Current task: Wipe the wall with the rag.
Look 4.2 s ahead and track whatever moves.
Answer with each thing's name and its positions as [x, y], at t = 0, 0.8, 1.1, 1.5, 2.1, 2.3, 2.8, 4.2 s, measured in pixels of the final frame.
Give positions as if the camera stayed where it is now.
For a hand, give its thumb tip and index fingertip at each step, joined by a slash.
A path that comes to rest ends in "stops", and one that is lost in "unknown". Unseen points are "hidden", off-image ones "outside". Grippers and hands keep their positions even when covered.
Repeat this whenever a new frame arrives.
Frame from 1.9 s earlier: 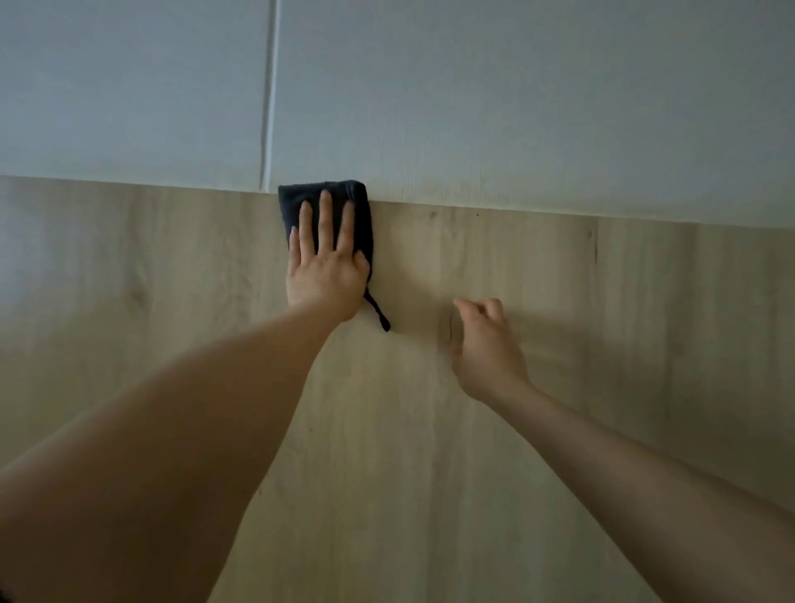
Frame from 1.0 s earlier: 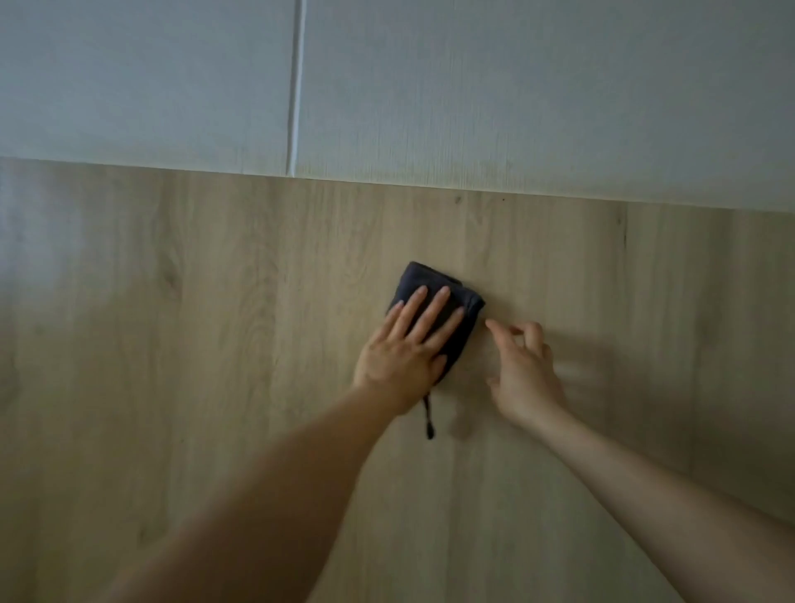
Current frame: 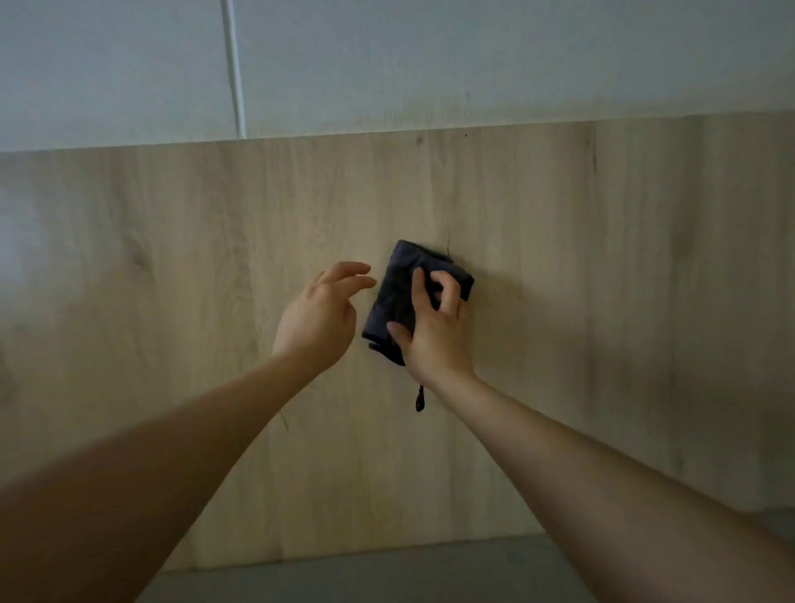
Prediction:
dark gray rag: [416, 302] [461, 341] [416, 384] [501, 352] [485, 376] [420, 436] [433, 449] [432, 525]
left hand: [345, 296]/[375, 272] [327, 402]/[348, 349] [325, 418]/[350, 362] [325, 449]/[349, 393] [329, 462]/[358, 410] [335, 465]/[364, 415] [337, 490]/[359, 427] [370, 582]/[387, 557]
right hand: [399, 317]/[420, 266] [462, 361]/[445, 311] [412, 412]/[395, 357] [487, 391]/[487, 329] [480, 420]/[461, 359] [438, 471]/[393, 433] [451, 493]/[412, 442] [442, 547]/[437, 554]

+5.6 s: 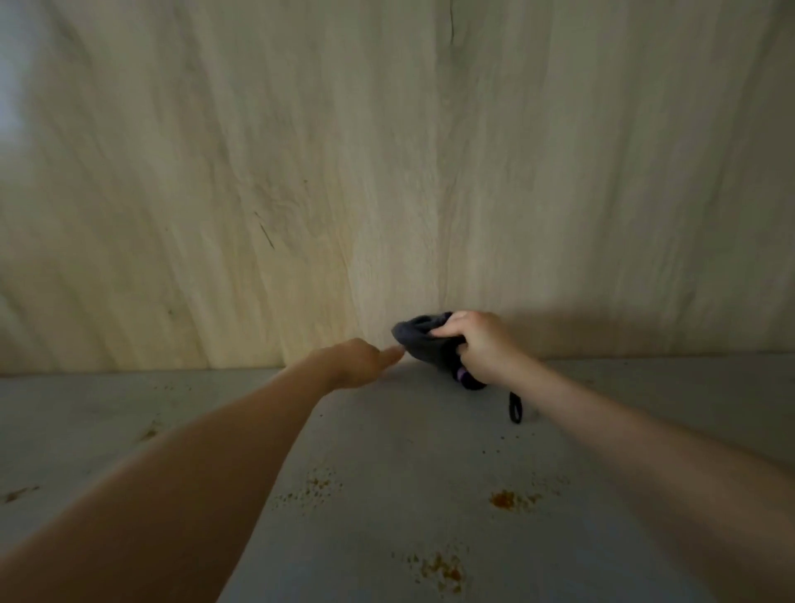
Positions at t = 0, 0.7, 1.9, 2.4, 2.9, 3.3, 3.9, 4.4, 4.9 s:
dark gray rag: [442, 347] [261, 182] outside outside outside [318, 59] [322, 147] [334, 192] [326, 228]
left hand: [403, 346]/[381, 363] [199, 118]/[194, 153] outside outside outside [357, 60]/outside [351, 158]/[342, 98] [362, 206]/[356, 151] [359, 236]/[343, 181]
right hand: [451, 349]/[433, 331] [366, 113]/[361, 103] [451, 53]/outside [447, 51]/outside [427, 67]/[401, 2] [421, 121]/[405, 57] [421, 200]/[414, 140] [422, 227]/[414, 160] [418, 239]/[406, 172]

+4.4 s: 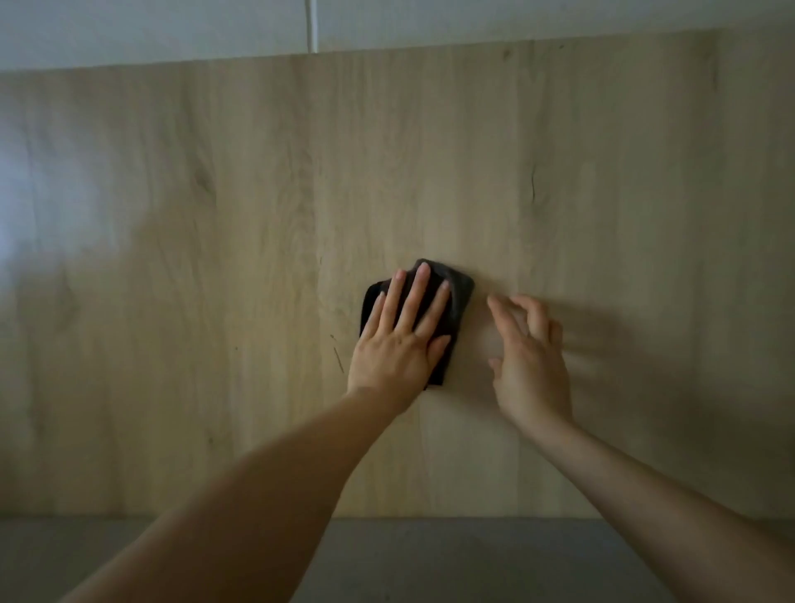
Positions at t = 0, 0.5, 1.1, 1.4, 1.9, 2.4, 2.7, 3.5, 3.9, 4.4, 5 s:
dark gray rag: [415, 321] [407, 356] [402, 376] [402, 374] [450, 379] [450, 401] [383, 443] [438, 470] [481, 479] [441, 487] [474, 490]
left hand: [443, 335]/[439, 284] [440, 366]/[430, 311] [441, 382]/[421, 334] [339, 371]/[364, 332] [315, 445]/[346, 425] [313, 533]/[339, 509] [315, 538]/[337, 523] [316, 537]/[337, 525] [316, 537]/[338, 525] [317, 540]/[335, 528] [320, 544]/[335, 528]
right hand: [500, 358]/[495, 294] [497, 370]/[488, 305] [478, 379]/[466, 350] [387, 378]/[430, 331] [442, 412]/[448, 351] [460, 443]/[439, 378] [392, 460]/[364, 430] [444, 481]/[405, 463] [481, 506]/[460, 502] [427, 515]/[419, 516] [457, 516]/[453, 512]

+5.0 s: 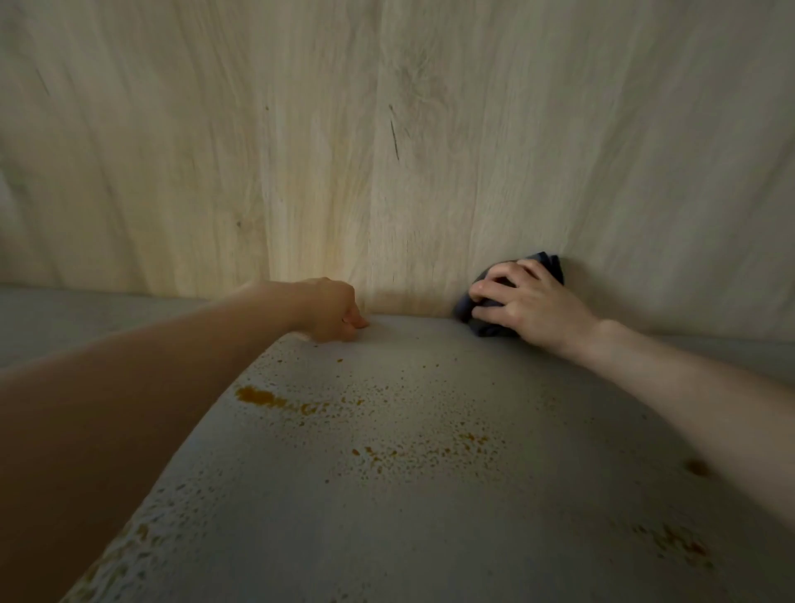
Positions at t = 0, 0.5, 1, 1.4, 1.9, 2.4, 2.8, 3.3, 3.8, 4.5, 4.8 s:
dark gray rag: [511, 295] [487, 293] [377, 150] [388, 26] [390, 53] outside outside outside outside outside outside
left hand: [359, 328]/[367, 321] [357, 328]/[368, 319] [307, 183]/[320, 184] [372, 17]/outside [405, 65]/outside outside outside outside outside outside outside
right hand: [493, 313]/[482, 313] [483, 312]/[453, 309] [381, 158]/[333, 126] [362, 36]/outside [407, 70]/[402, 10] outside outside outside outside outside outside

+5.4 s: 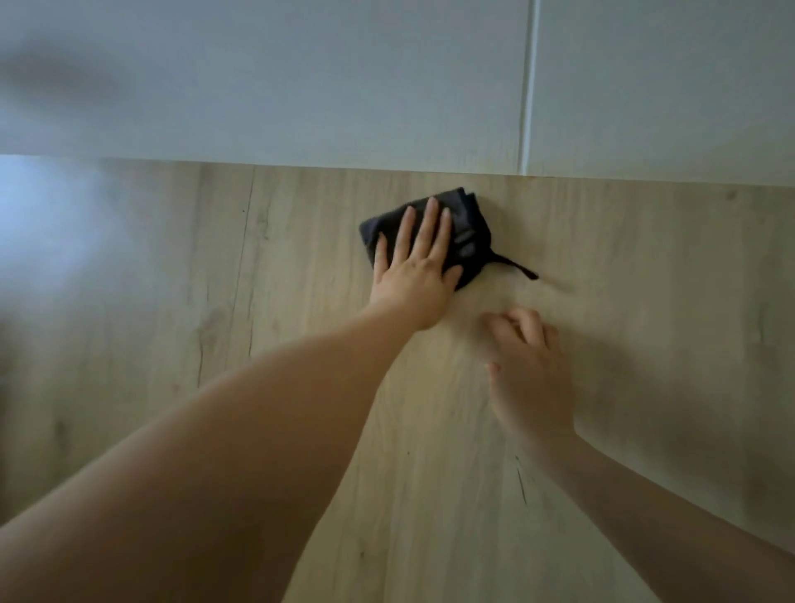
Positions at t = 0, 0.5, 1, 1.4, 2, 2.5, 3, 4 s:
dark gray rag: [426, 240] [436, 316] [464, 392] [372, 381] [428, 455] [432, 498] [425, 524] outside
left hand: [456, 256]/[441, 203] [468, 331]/[448, 277] [487, 413]/[474, 352] [409, 400]/[378, 348] [436, 486]/[440, 417] [353, 517]/[378, 469] outside/[347, 561] outside
right hand: [505, 361]/[487, 323] [501, 376]/[498, 337] [525, 430]/[535, 377] [519, 467]/[532, 412] [490, 489]/[485, 448] [450, 534]/[430, 488] [430, 536]/[406, 505] outside

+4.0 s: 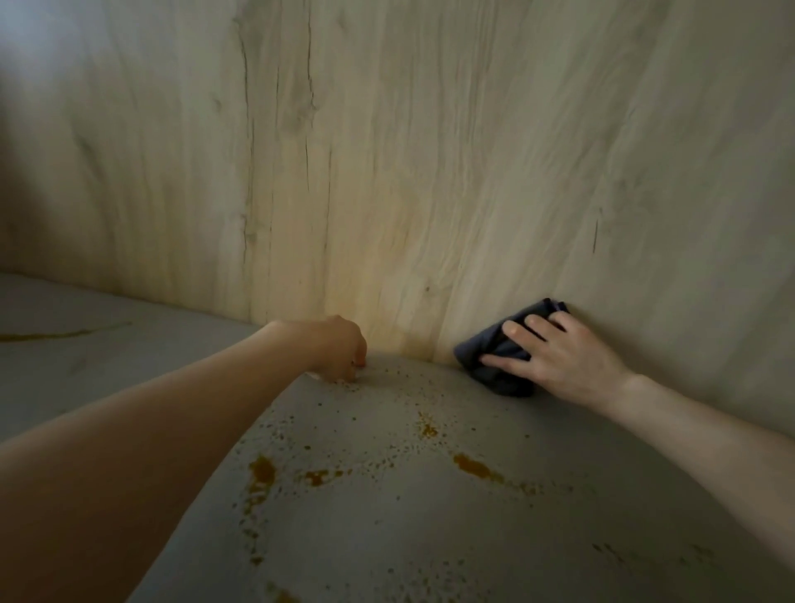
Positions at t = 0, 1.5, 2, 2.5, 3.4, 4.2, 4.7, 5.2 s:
dark gray rag: [513, 348] [484, 353] [494, 356] [389, 337] [410, 256] [426, 161] [499, 51] outside
left hand: [361, 368]/[365, 356] [346, 363]/[353, 359] [355, 369]/[361, 359] [295, 353]/[312, 345] [296, 336]/[316, 331] [330, 47]/outside [375, 13]/outside outside
right hand: [523, 346]/[486, 342] [480, 386]/[483, 388] [486, 366]/[472, 369] [381, 350]/[373, 347] [415, 260]/[384, 241] [436, 199]/[397, 130] [491, 85]/[485, 14] outside

